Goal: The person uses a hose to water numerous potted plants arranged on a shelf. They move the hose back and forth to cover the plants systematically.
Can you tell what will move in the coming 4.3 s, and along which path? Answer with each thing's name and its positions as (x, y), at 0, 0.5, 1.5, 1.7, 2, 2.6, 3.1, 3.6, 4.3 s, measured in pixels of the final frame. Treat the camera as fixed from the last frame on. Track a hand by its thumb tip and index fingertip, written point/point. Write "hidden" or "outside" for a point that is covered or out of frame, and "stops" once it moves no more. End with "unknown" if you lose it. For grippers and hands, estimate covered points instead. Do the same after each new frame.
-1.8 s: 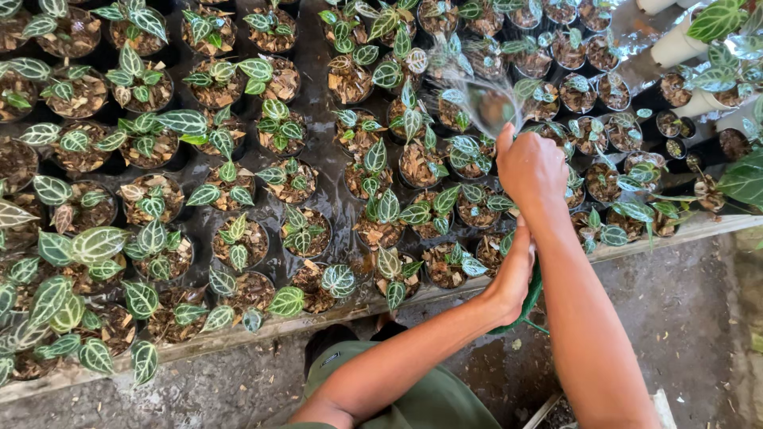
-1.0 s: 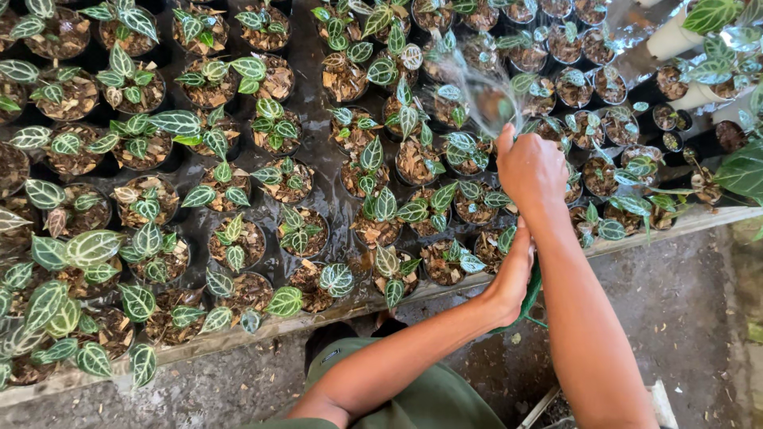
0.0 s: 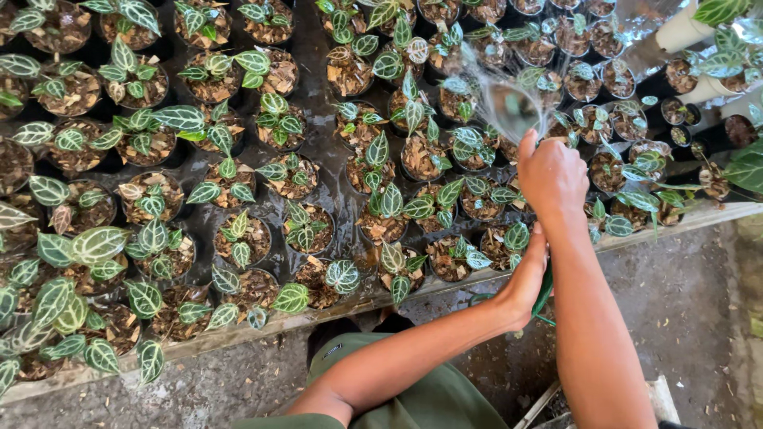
green garden hose: (545, 292) (544, 284) (546, 282) (550, 287) (554, 329) (541, 331) (538, 328) (547, 323) (533, 341)
left hand: (539, 223)/(575, 244) (535, 214)/(558, 209) (537, 214)/(569, 220) (548, 221)/(582, 238) (546, 272)/(562, 261) (531, 278)/(547, 264) (530, 272)/(549, 262) (540, 271)/(561, 265) (524, 285)/(549, 276)
right hand: (529, 131)/(542, 160) (527, 118)/(533, 149) (533, 119)/(538, 148) (537, 126)/(544, 156) (535, 169)/(542, 198) (520, 176)/(526, 206) (521, 171)/(527, 202) (536, 166)/(542, 197) (515, 184)/(521, 217)

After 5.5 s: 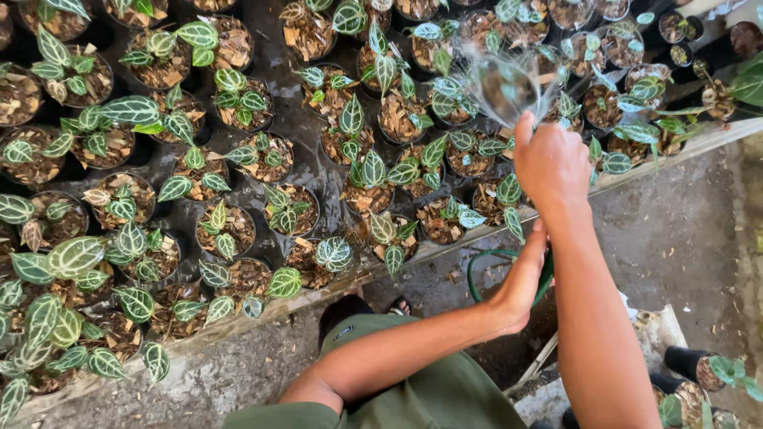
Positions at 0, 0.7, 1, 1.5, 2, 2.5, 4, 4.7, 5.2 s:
green garden hose: (545, 280) (577, 392) (585, 406) (565, 390) (534, 363) (531, 357) (474, 348) (480, 346) (471, 344)
left hand: (540, 225)/(569, 223) (549, 318)/(564, 344) (553, 333)/(579, 330) (537, 307)/(565, 317) (519, 291)/(553, 283) (518, 291)/(560, 289) (544, 358)/(544, 384) (522, 351)/(551, 355) (529, 355)/(556, 368)
right hand: (525, 116)/(535, 148) (543, 228)/(549, 253) (559, 244)/(562, 268) (536, 219)/(540, 246) (514, 191)/(521, 222) (520, 191)/(523, 219) (528, 254)/(535, 283) (500, 253)/(511, 284) (518, 244)/(525, 272)

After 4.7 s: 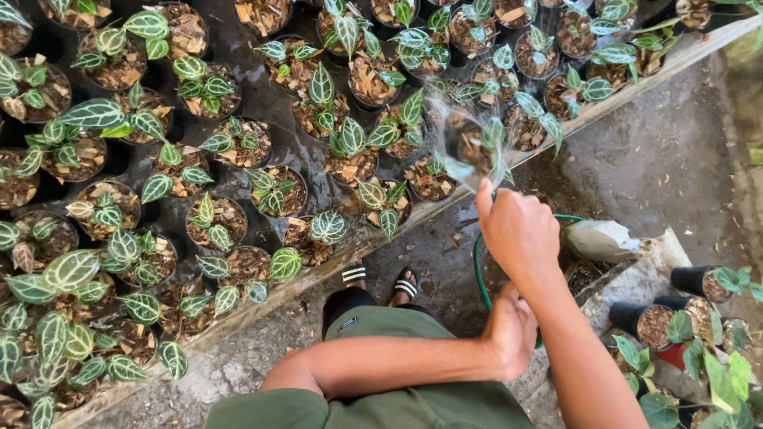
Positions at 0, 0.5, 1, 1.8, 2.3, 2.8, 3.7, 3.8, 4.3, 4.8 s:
left hand: (523, 281)/(552, 278) (531, 284)/(558, 290) (526, 292)/(543, 300) (543, 296)/(570, 303) (539, 272)/(575, 277) (529, 271)/(542, 286) (534, 267)/(548, 280) (539, 267)/(547, 286) (536, 282)/(565, 290) (524, 281)/(541, 291)
right hand: (483, 186)/(501, 216) (500, 174)/(513, 203) (491, 195)/(506, 226) (517, 195)/(526, 225) (505, 171)/(520, 202) (500, 165)/(515, 196) (508, 160)/(521, 191) (514, 165)/(525, 197) (518, 179)/(527, 209) (498, 184)/(506, 212)

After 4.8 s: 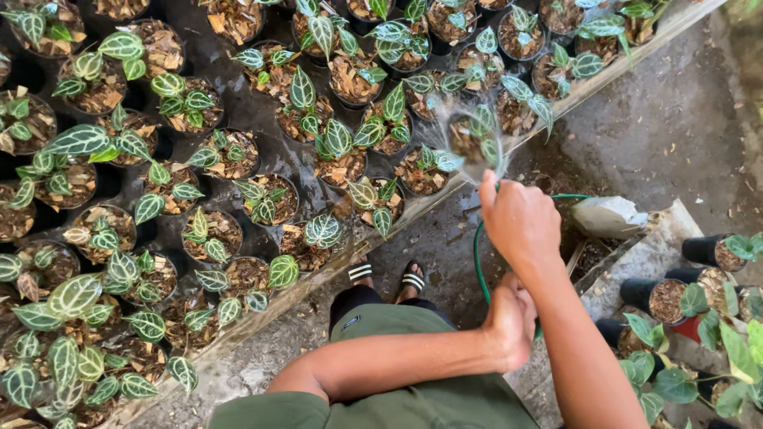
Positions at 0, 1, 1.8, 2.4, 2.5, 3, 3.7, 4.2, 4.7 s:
green garden hose: (479, 269) (501, 305) (496, 335) (471, 331) (467, 328) (461, 326) (487, 264) (466, 335) (471, 331)
left hand: (525, 272)/(543, 281) (549, 307)/(565, 320) (550, 319)/(565, 336) (518, 340)/(528, 351) (519, 337)/(526, 348) (511, 341)/(520, 350) (492, 342)/(499, 352) (491, 333)/(498, 344) (502, 338)/(511, 348)
right hand: (487, 176)/(500, 203) (516, 212)/(533, 241) (526, 224)/(537, 249) (517, 266)/(521, 283) (520, 265)/(522, 282) (516, 273)/(517, 286) (440, 291)/(452, 306) (477, 276)/(482, 292) (495, 272)/(499, 290)

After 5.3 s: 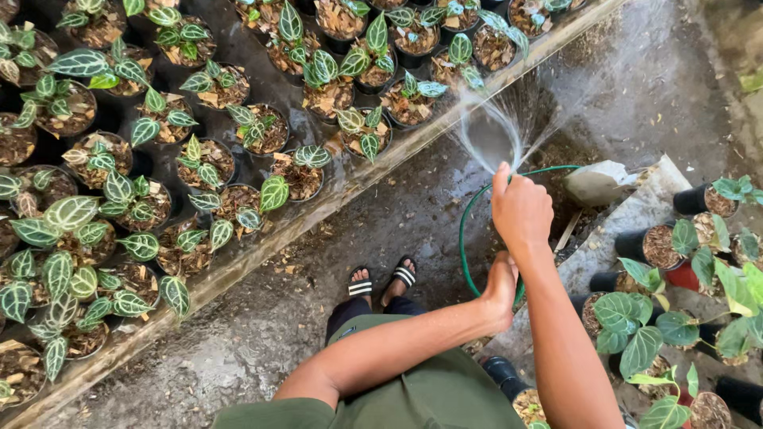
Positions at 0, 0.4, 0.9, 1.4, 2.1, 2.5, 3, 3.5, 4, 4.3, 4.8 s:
green garden hose: (463, 244) (468, 239) (467, 227) (471, 215) (485, 212) (502, 211) (490, 189) (473, 178) (464, 185) stops
left hand: (512, 258)/(528, 265) (514, 242)/(529, 247) (524, 220)/(528, 230) (558, 190)/(554, 205) (579, 181)/(595, 187) (590, 217)/(590, 230) (556, 215)/(570, 219) (542, 206)/(556, 209) (537, 219)/(544, 229) (535, 223)/(551, 232) (535, 218)/(550, 228)
right hand: (502, 167)/(505, 193) (497, 148)/(504, 175) (505, 117)/(514, 147) (531, 87)/(546, 114) (543, 80)/(557, 108) (566, 105)/(572, 138) (546, 96)/(552, 132) (522, 105)/(527, 140) (523, 122)/(527, 155) (523, 130)/(525, 162) (520, 132)/(522, 165)

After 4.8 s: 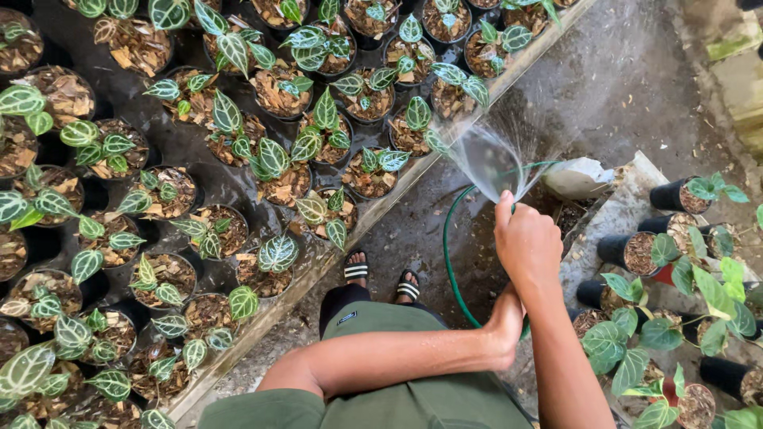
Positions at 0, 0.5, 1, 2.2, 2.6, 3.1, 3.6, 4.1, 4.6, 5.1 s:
green garden hose: (447, 250) (447, 252) (447, 251) (483, 259) (502, 260) (481, 252) (452, 234) (441, 226) stops
left hand: (528, 279)/(545, 283) (520, 274)/(537, 274) (522, 264)/(539, 266) (547, 246)/(565, 248) (551, 223)/(560, 240) (547, 216)/(552, 229) (526, 208)/(524, 221) (521, 211)/(523, 223) (526, 213)/(527, 220) (532, 213)/(540, 220)
right hand: (506, 196)/(511, 224) (506, 186)/(511, 212) (506, 175)/(510, 202) (520, 165)/(528, 188) (527, 137)/(534, 162) (511, 125)/(520, 152) (485, 112)/(497, 140) (484, 119)/(494, 145) (487, 115)/(495, 142) (480, 131)/(493, 158)

